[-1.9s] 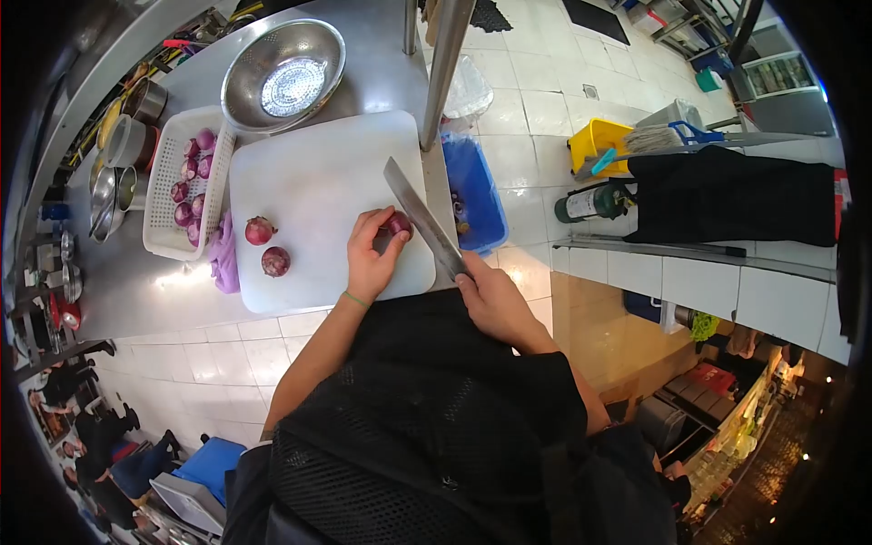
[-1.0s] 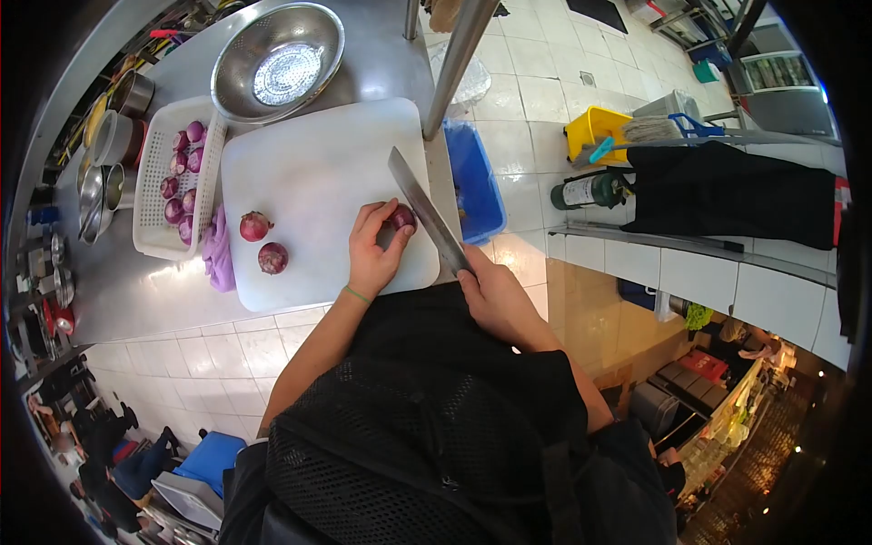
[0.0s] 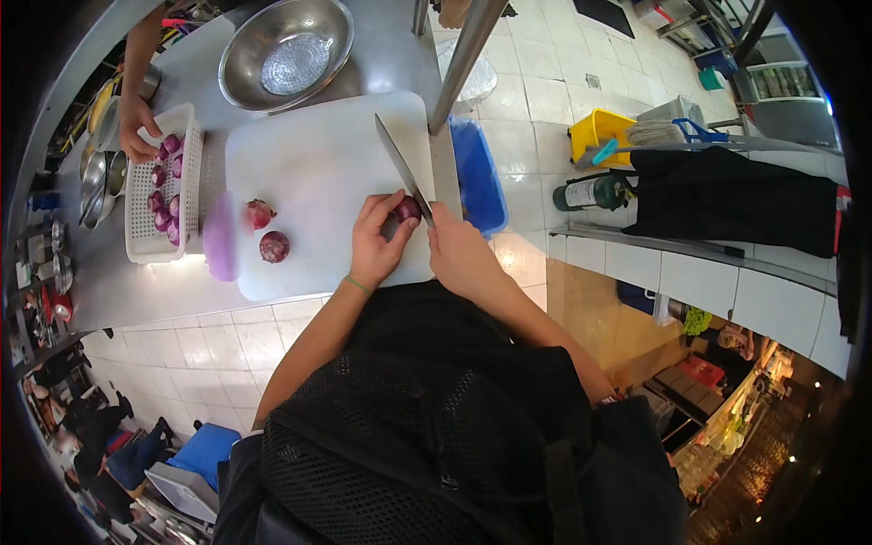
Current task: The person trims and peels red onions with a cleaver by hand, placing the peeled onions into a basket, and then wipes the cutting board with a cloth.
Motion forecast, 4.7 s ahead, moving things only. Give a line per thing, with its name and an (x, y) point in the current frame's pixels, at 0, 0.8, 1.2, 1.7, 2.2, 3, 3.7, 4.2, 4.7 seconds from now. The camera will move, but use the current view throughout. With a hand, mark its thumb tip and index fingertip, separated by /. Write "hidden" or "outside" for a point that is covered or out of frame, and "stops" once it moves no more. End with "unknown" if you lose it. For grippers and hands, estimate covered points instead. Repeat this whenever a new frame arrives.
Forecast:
steel cleaver: (409, 178) (408, 173) (426, 161) (433, 191) (437, 193) (427, 199) (410, 173) (462, 184) (478, 199)
red onion: (406, 210) (384, 216) (366, 204) (402, 197) (403, 197) (405, 197) (400, 197) (368, 205) (397, 203)
left hand: (414, 217)/(403, 189) (390, 227)/(372, 207) (375, 212)/(364, 181) (411, 211)/(398, 176) (411, 210)/(400, 175) (417, 212)/(402, 176) (406, 205)/(394, 177) (361, 209)/(360, 181) (388, 208)/(390, 178)
right hand: (432, 231)/(434, 211) (427, 222)/(432, 201) (448, 216)/(450, 195) (460, 243)/(460, 219) (460, 250)/(464, 228) (457, 258)/(459, 234) (431, 230)/(436, 206) (485, 236)/(485, 207) (494, 255)/(496, 231)

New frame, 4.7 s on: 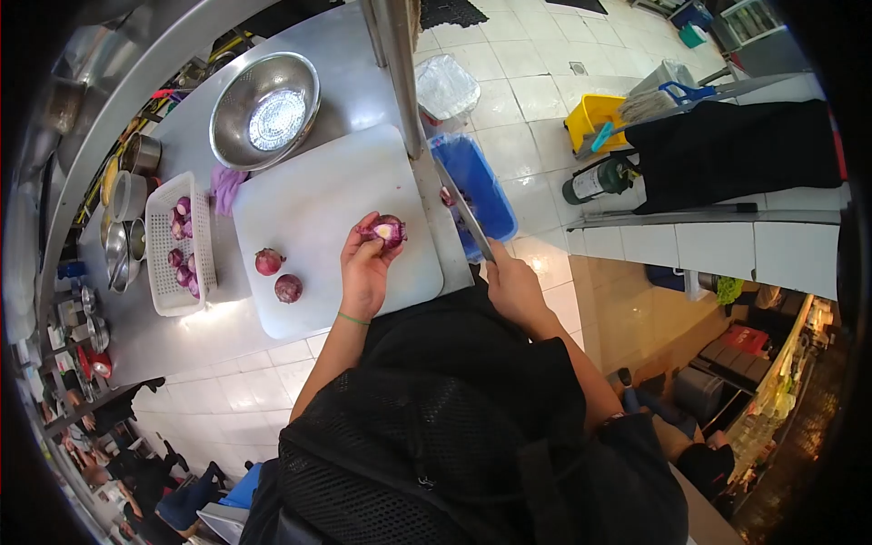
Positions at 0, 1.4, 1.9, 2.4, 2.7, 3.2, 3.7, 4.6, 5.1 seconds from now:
steel cleaver: (465, 213) (494, 188) (502, 176) (481, 172) (475, 167) (471, 204) (500, 177) (462, 200) (471, 186)
red onion: (387, 232) (465, 205) (475, 207) (479, 198) (479, 200) (480, 199) (481, 221) stops
left hand: (379, 238)/(377, 209) (464, 205)/(454, 185) (464, 200)/(475, 191) (465, 188)/(480, 190) (465, 187)/(477, 192) (468, 203)/(475, 196) (474, 208)/(479, 208) (459, 205)/(470, 198) (474, 207)/(479, 201)
right hand: (490, 264)/(489, 240) (521, 221)/(499, 205) (523, 191)/(502, 207) (509, 190)/(490, 182) (508, 189)/(495, 183) (497, 229)/(508, 182) (524, 192)/(495, 200) (496, 224)/(501, 189) (505, 211)/(489, 200)

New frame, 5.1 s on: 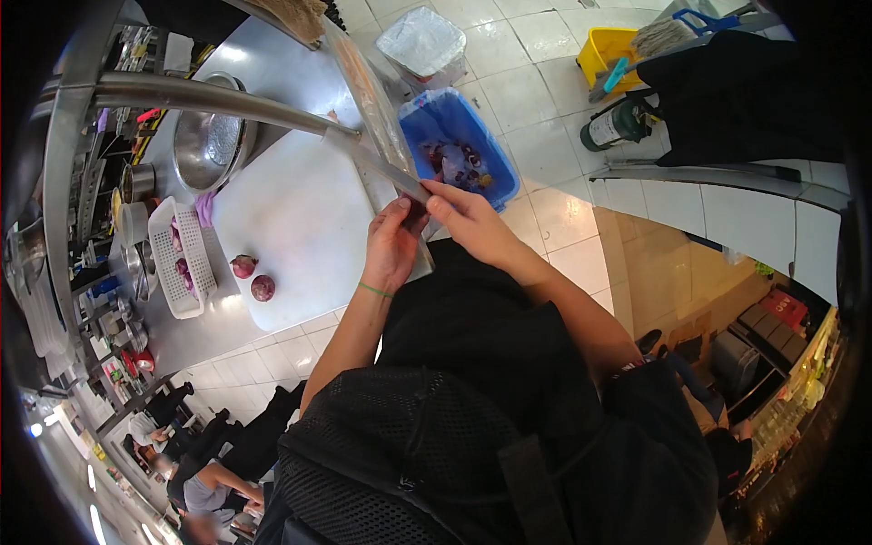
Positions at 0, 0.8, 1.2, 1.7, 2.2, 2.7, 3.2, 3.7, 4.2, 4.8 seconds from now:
steel cleaver: (392, 174) (413, 176) (427, 152) (418, 144) (424, 146) (414, 166) (426, 160) (415, 164) (421, 160) (429, 164)
left hand: (404, 196)/(416, 184) (398, 200)/(412, 183) (417, 215)/(420, 190) (408, 206)/(408, 184) (401, 220)/(397, 198) (395, 196)/(396, 180) (396, 195)/(395, 182) (401, 211)/(407, 197) (413, 212)/(409, 190) (422, 201)/(405, 179)
right hand: (428, 202)/(427, 182) (450, 194)/(423, 186) (458, 181)/(441, 174) (452, 172)/(436, 165) (446, 165)/(436, 164) (452, 176)/(424, 188) (466, 173)/(448, 210) (450, 182)/(429, 180) (451, 176)/(435, 176) (462, 183)/(431, 180)

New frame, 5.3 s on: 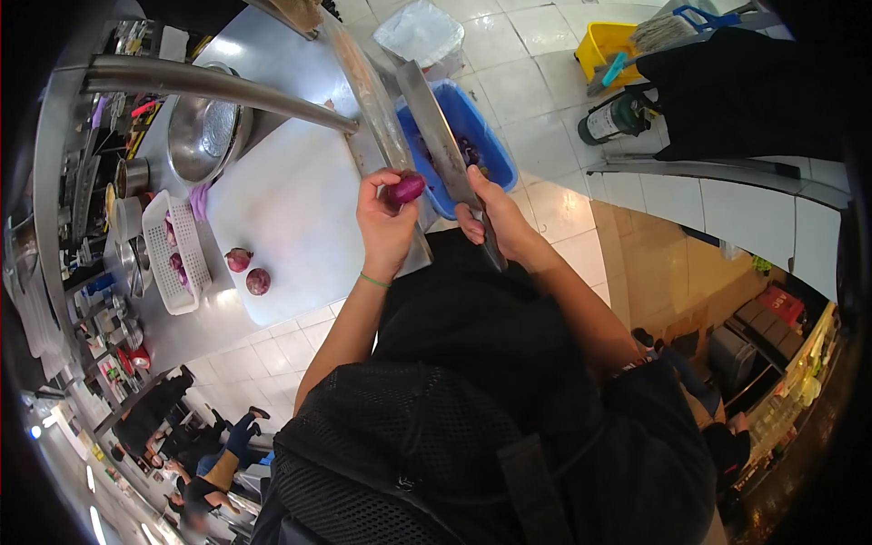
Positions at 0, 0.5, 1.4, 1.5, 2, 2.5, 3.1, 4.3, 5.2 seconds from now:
steel cleaver: (441, 143) (434, 147) (430, 162) (412, 165) (383, 196) (443, 138) (405, 145) (447, 125) (437, 140)
red onion: (405, 188) (410, 188) (408, 194) (410, 195) (413, 180) (419, 198) (375, 223) hidden hidden
left hand: (414, 195)/(398, 172) (413, 200)/(409, 179) (389, 187)/(404, 169) (396, 188)/(412, 169) (393, 194)/(408, 173) (392, 186)/(426, 173) (350, 206)/(386, 197) (306, 188)/(304, 173) (422, 195)/(426, 146)
right hand: (472, 160)/(454, 195) (472, 165)/(444, 199) (466, 178)/(441, 165) (460, 189)/(438, 167) (431, 237)/(436, 168) (481, 164)/(449, 157) (434, 181)/(452, 141) (498, 126)/(477, 193) (465, 148)/(435, 184)

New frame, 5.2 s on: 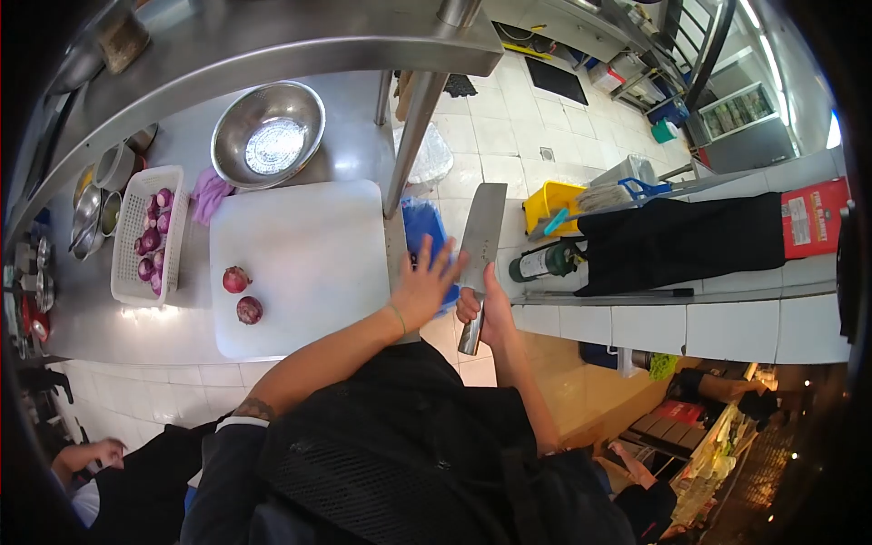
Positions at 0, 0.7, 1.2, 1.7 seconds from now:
steel cleaver: (481, 248) (390, 279) (333, 262) (286, 237)
purple cloth: (210, 193) (210, 193) (221, 182) (307, 266)
left hand: (438, 284)/(458, 250) (240, 229)/(227, 206) (213, 195)/(213, 177) (305, 282)/(294, 254)
right hand: (495, 258)/(466, 276) (412, 317)/(407, 302) (357, 302)/(365, 255) (304, 279)/(306, 250)

